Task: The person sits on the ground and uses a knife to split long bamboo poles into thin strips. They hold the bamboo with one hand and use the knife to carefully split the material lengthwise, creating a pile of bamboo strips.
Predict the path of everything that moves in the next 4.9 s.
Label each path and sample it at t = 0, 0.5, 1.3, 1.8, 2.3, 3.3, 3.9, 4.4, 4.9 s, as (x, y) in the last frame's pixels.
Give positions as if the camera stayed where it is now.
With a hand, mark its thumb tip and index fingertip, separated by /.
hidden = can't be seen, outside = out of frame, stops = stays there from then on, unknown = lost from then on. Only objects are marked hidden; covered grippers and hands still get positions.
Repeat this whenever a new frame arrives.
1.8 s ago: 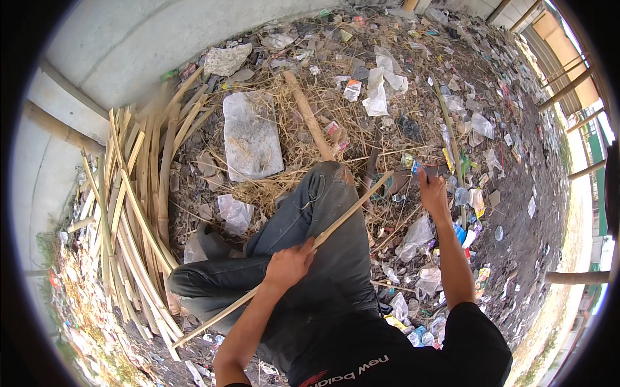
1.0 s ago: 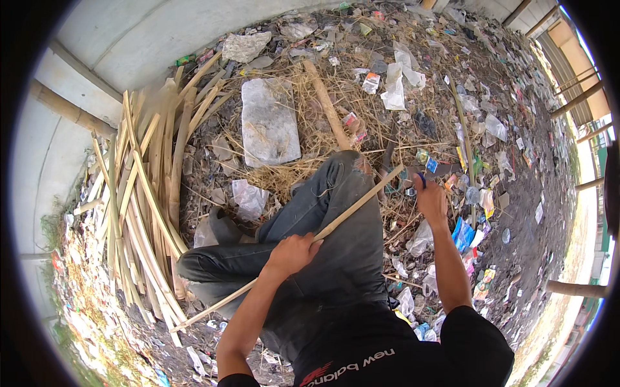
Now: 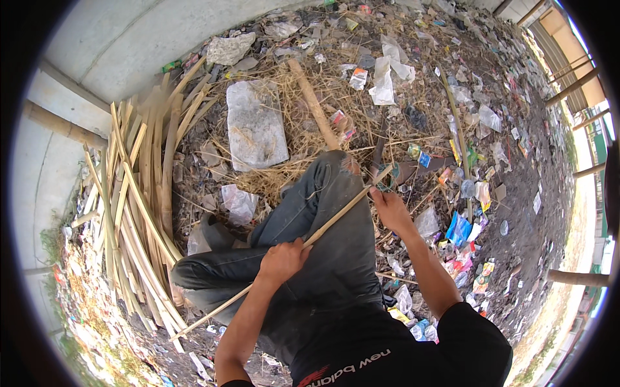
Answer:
blue-handled knife: (378, 192) (376, 195) (383, 183) (367, 207) (377, 202) (361, 218) (358, 210) (386, 194) (354, 228)
left hand: (309, 249)/(296, 249) (313, 246)/(300, 247) (285, 268)/(277, 261) (303, 256)/(292, 257) (305, 255)/(295, 255) (302, 258)/(298, 250) (302, 258)/(300, 248) (312, 257)/(300, 249) (312, 257)/(296, 254)
right hand: (372, 189)/(379, 209) (367, 194)/(376, 215) (380, 184)/(384, 173) (361, 209)/(365, 198) (373, 203)/(377, 196) (356, 220)/(360, 217) (347, 214)/(363, 219) (375, 196)/(383, 204) (349, 230)/(363, 235)

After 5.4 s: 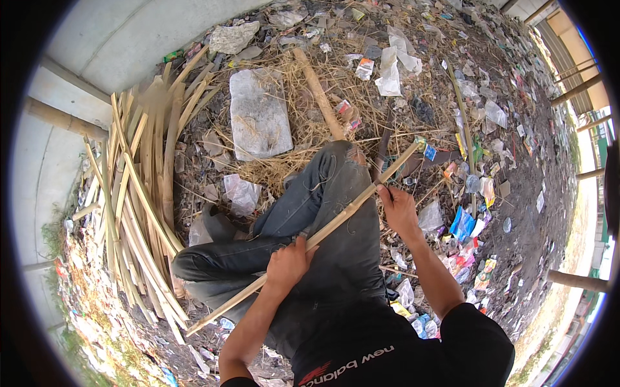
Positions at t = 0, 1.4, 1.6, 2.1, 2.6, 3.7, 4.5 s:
blue-handled knife: (387, 192) (374, 210) (408, 172) (396, 192) (393, 186) (372, 222) (402, 224)
right hand: (374, 194)/(381, 207) (359, 214)/(367, 219) (404, 171)/(407, 182) (391, 188)/(399, 200) (386, 186)/(391, 200) (358, 215)/(372, 226) (390, 207)/(398, 224)

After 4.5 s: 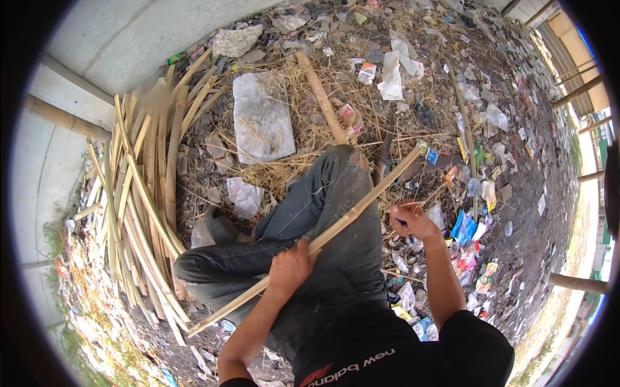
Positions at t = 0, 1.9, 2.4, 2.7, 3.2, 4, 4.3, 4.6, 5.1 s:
blue-handled knife: (404, 225) (419, 176) (412, 185) (410, 188) (376, 214) (375, 227) (382, 234) (388, 213) (360, 219)
right hand: (393, 209)/(400, 226) (414, 171)/(419, 184) (407, 181)/(411, 196) (403, 185)/(404, 199) (373, 209)/(381, 220) (360, 218)/(370, 233) (371, 226)/(380, 235) (372, 215)/(383, 207) (359, 224)/(366, 218)

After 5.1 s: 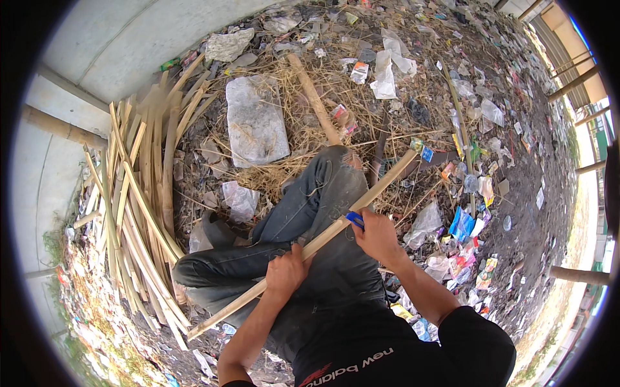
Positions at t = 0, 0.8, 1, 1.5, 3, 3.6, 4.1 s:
blue-handled knife: (356, 220) (408, 169) (383, 196) (371, 207) (414, 184) (400, 206) (406, 173)
right hand: (354, 225)/(361, 218) (400, 170)/(405, 183) (382, 189)/(387, 200) (366, 202)/(376, 213) (415, 189)/(416, 181) (396, 210)/(402, 203) (400, 171)/(405, 180)

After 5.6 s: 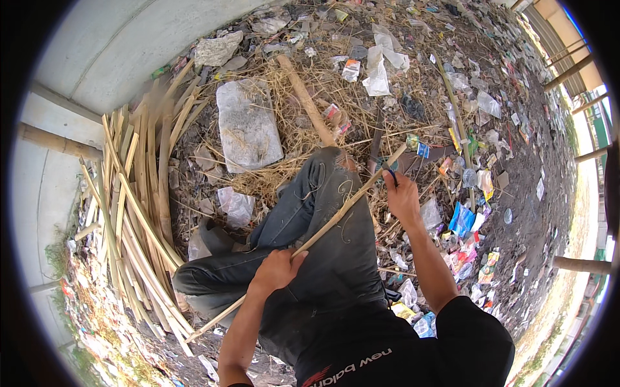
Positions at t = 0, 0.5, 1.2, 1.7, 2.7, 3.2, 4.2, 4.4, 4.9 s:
blue-handled knife: (391, 175) (356, 212) (386, 211) (407, 162) (394, 168) (377, 187) (360, 221) (368, 240) (376, 209)
right hand: (378, 179)/(382, 185) (345, 215)/(355, 220) (380, 192)/(392, 217) (400, 159)/(404, 170) (386, 166)/(389, 180) (368, 188)/(375, 202) (346, 212)/(364, 230) (352, 232)/(377, 244) (355, 212)/(370, 195)

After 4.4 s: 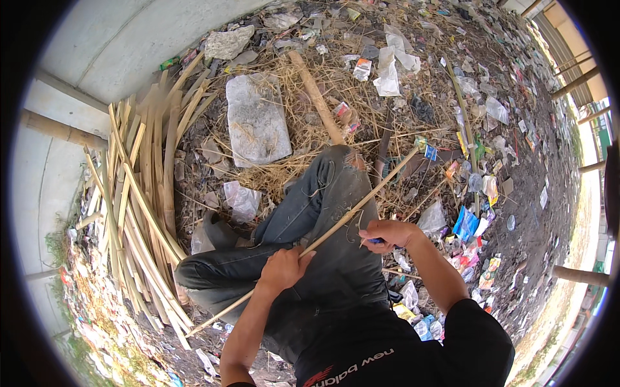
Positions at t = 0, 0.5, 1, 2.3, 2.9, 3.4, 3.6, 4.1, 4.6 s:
long flat bamboo strip: (317, 242) (317, 242) (316, 244) (320, 243) (317, 245) (279, 247) (243, 261) (190, 302) (197, 296)
blue-handled knife: (375, 240) (384, 209) (356, 233) (404, 185) (377, 213) (390, 185) (296, 153) (152, 239) (174, 236)
left hand: (312, 254)/(300, 257) (312, 255)/(298, 256) (313, 254)/(299, 255) (312, 258)/(297, 258) (310, 259)/(295, 258) (280, 266)/(264, 269) (254, 285)/(242, 290) (208, 322)/(202, 280) (219, 320)/(224, 301)
right hand: (360, 231)/(384, 245) (363, 211)/(379, 195) (345, 231)/(353, 222) (394, 192)/(399, 201) (379, 207)/(388, 212) (391, 148)/(377, 155) (280, 137)/(272, 145) (130, 231)/(144, 243) (166, 267)/(197, 237)

